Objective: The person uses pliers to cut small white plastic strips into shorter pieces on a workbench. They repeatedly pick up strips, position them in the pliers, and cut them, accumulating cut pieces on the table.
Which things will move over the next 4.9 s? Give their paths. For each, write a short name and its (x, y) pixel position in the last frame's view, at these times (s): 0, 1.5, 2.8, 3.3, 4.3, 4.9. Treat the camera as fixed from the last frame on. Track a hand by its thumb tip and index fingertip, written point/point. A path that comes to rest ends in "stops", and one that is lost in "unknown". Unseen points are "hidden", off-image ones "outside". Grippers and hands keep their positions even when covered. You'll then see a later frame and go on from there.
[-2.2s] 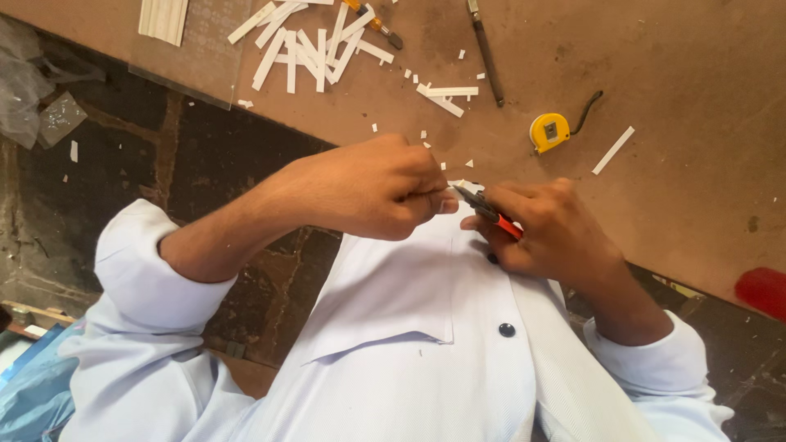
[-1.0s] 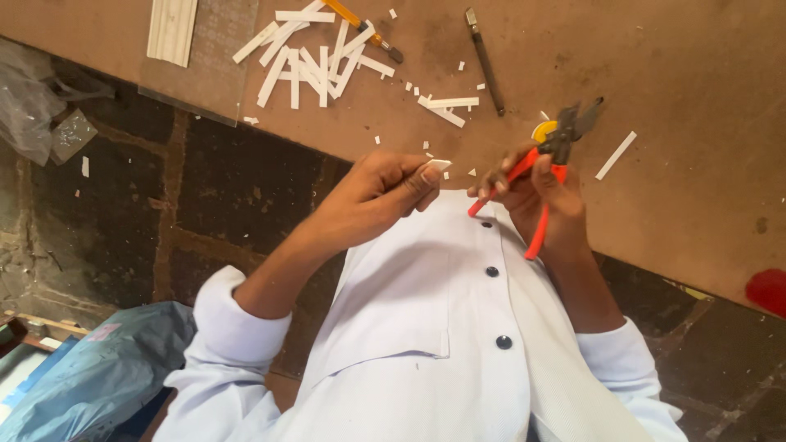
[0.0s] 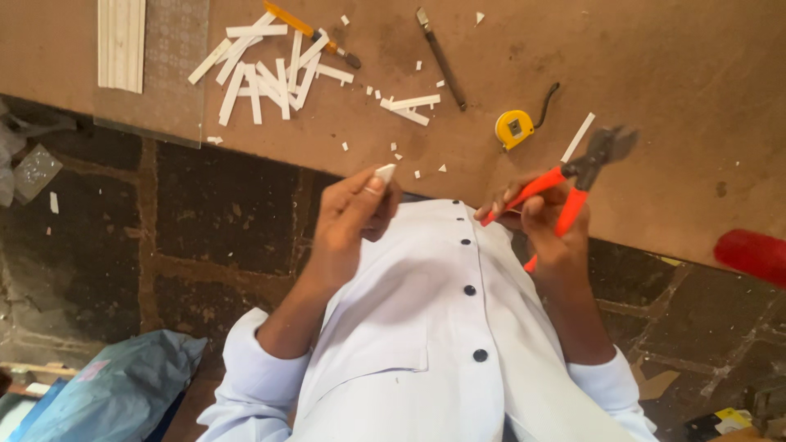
red-handled cutting pliers: (575, 177) (594, 256) (603, 275) (585, 272) (580, 265) (573, 275)
small white plastic strip: (384, 174) (578, 253) (586, 290) (591, 283) (586, 279) (583, 287)
left hand: (375, 177)/(391, 209) (578, 256)/(563, 258) (592, 290)/(567, 282) (596, 285)/(556, 280) (594, 279)/(554, 276) (585, 287)/(552, 279)
right hand: (533, 199)/(512, 197) (566, 234)/(603, 188) (567, 250)/(613, 201) (568, 241)/(592, 252) (552, 259)/(579, 225) (552, 260)/(571, 244)

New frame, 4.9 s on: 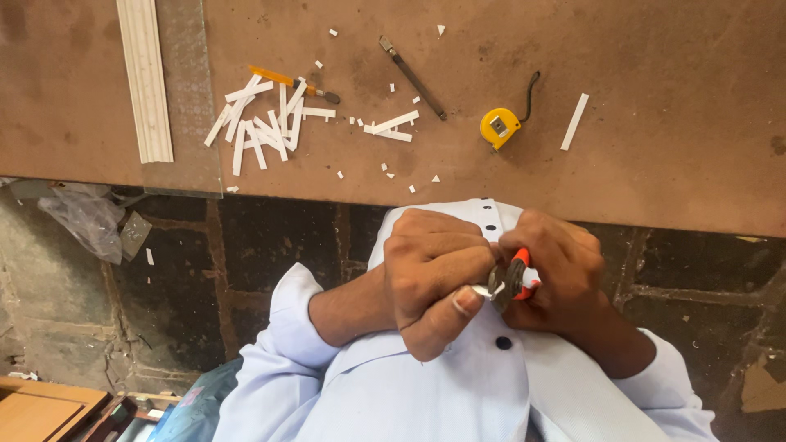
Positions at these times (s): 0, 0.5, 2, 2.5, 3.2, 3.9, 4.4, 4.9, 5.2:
red-handled cutting pliers: (516, 276) (515, 268) (516, 290) (547, 221) (542, 216) (564, 211) (542, 252) (537, 236) (530, 240)
small white plastic strip: (483, 291) (481, 289) (465, 271) (446, 216) (418, 153) (460, 185) (490, 203) (503, 242) (507, 247)
left hand: (473, 291)/(462, 286) (470, 293)/(457, 290) (462, 273)/(451, 277) (435, 226)/(476, 225) (413, 162)/(447, 141) (453, 206)/(461, 199) (489, 212)/(501, 216) (494, 245)/(478, 199) (492, 249)/(486, 197)
right hand: (495, 263)/(508, 244) (498, 254)/(515, 218) (508, 279)/(519, 280) (512, 286)/(494, 223) (497, 278)/(492, 222) (527, 233)/(527, 221) (518, 229)/(528, 210) (523, 220)/(540, 193) (511, 231)/(534, 198)

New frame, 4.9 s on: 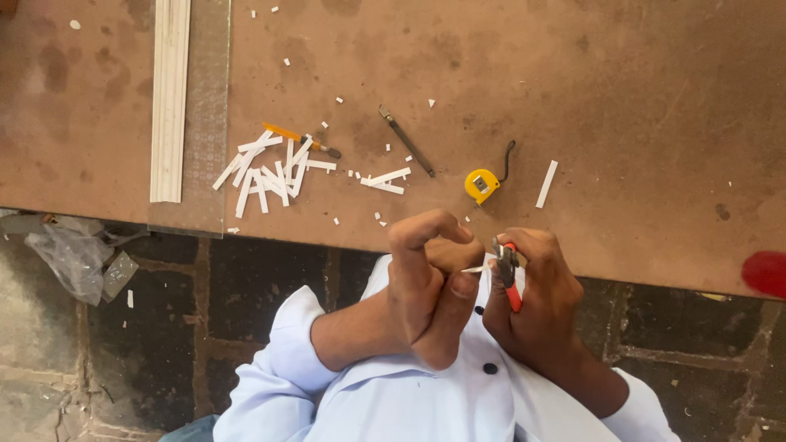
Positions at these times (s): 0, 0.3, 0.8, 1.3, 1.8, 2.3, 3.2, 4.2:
red-handled cutting pliers: (508, 273) (503, 276) (503, 279) (502, 280) (502, 287) (501, 306) (529, 281) (514, 273)
small white plastic strip: (475, 269) (479, 274) (482, 279) (478, 284) (475, 290) (466, 302) (446, 224) (488, 263)
left hand: (468, 272)/(456, 233) (467, 275)/(462, 233) (465, 280)/(470, 243) (462, 283)/(468, 243) (463, 290)/(473, 254) (460, 301)/(474, 270) (452, 235)/(462, 227) (466, 256)/(480, 255)
right hand: (497, 259)/(510, 236) (487, 269)/(504, 240) (487, 268)/(509, 238) (494, 262)/(509, 235) (484, 269)/(508, 244) (479, 283)/(503, 274) (487, 262)/(514, 248) (504, 263)/(525, 239)

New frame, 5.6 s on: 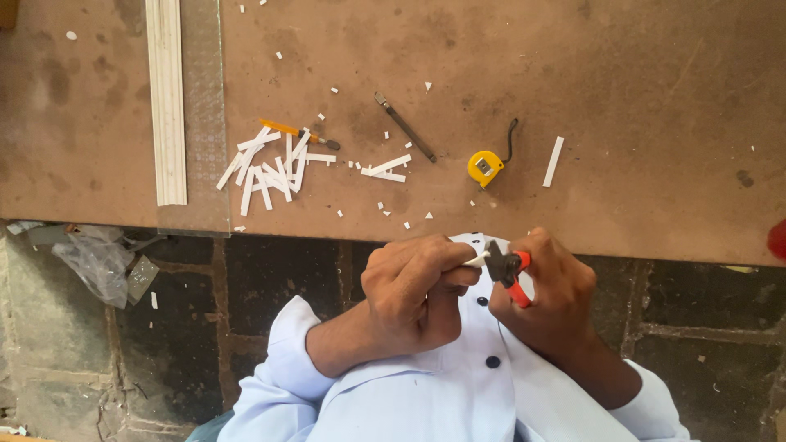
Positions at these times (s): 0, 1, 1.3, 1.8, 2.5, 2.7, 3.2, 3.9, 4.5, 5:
red-handled cutting pliers: (511, 270) (735, 212) (572, 217) (578, 252) (577, 267) (572, 268) stops
small white plastic strip: (474, 262) (413, 193) (455, 199) (484, 248) (500, 264) (499, 265) (498, 264) stops
left hand: (444, 263)/(467, 257) (413, 200)/(425, 202) (438, 213)/(455, 200) (429, 271)/(458, 244) (442, 287)/(474, 260) (440, 289)/(472, 262) stops
right hand: (510, 268)/(514, 258) (571, 246)/(617, 238) (523, 242)/(533, 212) (623, 220)/(595, 170) (622, 240)/(596, 183) (610, 242)/(592, 186) (614, 244)/(588, 192) (617, 245)/(598, 207) (611, 241)/(586, 200) (594, 252)/(593, 213)

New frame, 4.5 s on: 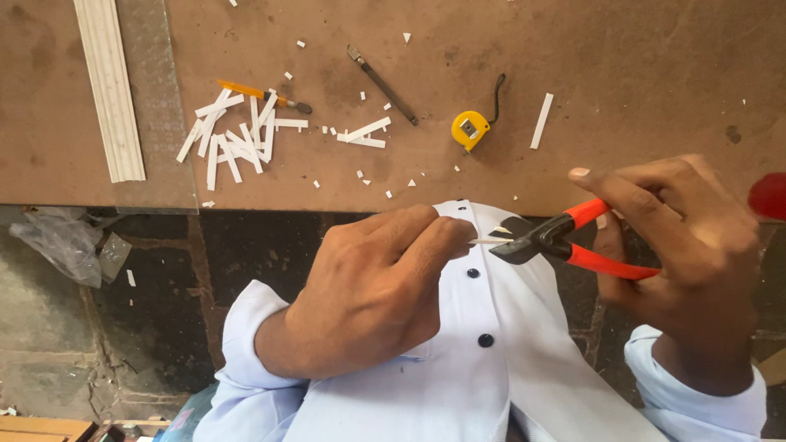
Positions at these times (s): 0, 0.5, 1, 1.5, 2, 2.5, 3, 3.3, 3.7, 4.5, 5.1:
red-handled cutting pliers: (565, 239) (566, 240) (563, 250) (566, 252) (567, 287) (598, 231) (561, 241) (559, 242) (561, 249) (558, 265) (560, 268)
small white plastic strip: (490, 241) (487, 241) (482, 254) (490, 257) (498, 261) (477, 243) (481, 243) (479, 243) (480, 250) (481, 275) (473, 275)
left hand: (424, 269)/(461, 239) (423, 272)/(457, 241) (415, 274)/(453, 247) (418, 274)/(457, 241) (432, 264)/(466, 243) (413, 256)/(448, 237) (415, 261)/(451, 234) (414, 262)/(449, 236) (415, 269)/(450, 244) (411, 284)/(451, 264) (415, 294)/(450, 266)
right hand: (610, 213)/(587, 169) (591, 224)/(593, 183) (588, 227)/(598, 203) (591, 229)/(605, 211) (551, 266)/(608, 258) (608, 215)/(625, 198) (600, 222)/(588, 176) (589, 223)/(587, 189) (603, 240)/(615, 236) (590, 257)/(587, 228) (601, 266)/(606, 258)

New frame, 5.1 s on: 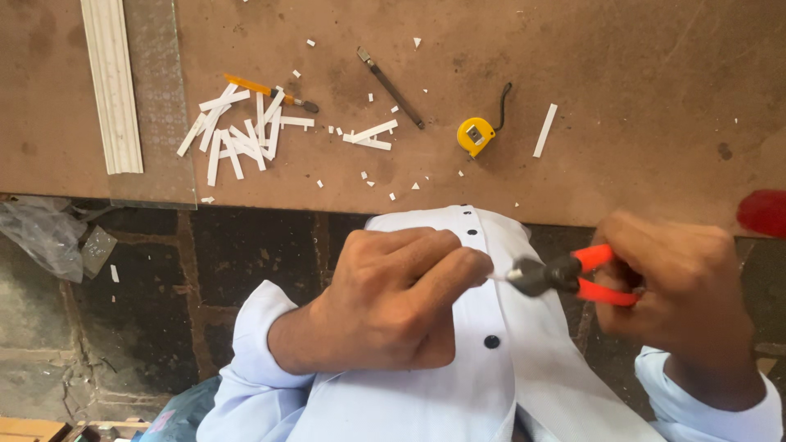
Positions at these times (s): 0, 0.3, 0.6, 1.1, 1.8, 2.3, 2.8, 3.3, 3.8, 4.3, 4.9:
red-handled cutting pliers: (571, 274) (567, 265) (631, 234) (565, 233) (513, 226) (511, 217) (502, 224) (506, 234) (507, 248) (509, 249) (518, 241)
small white plastic strip: (497, 277) (504, 267) (483, 229) (471, 204) (479, 196) (485, 209) (473, 213) (467, 221) (472, 239) (469, 230) (469, 224)
left hand: (436, 294)/(476, 267) (442, 275)/(481, 260) (441, 232)/(462, 225) (444, 212)/(465, 218) (468, 208)/(482, 186) (478, 218)/(483, 198) (464, 219)/(464, 207) (449, 223)/(451, 217) (458, 239)/(461, 233) (461, 240)/(453, 236) (455, 233)/(451, 228)
right hand: (611, 272)/(618, 265) (590, 273)/(600, 260) (613, 250)/(609, 202) (570, 241)/(566, 202) (509, 232)/(512, 196) (506, 226)/(504, 194) (503, 235)/(500, 201) (518, 246)/(518, 235) (510, 258)/(501, 246) (508, 271)/(490, 247) (525, 260)/(508, 241)

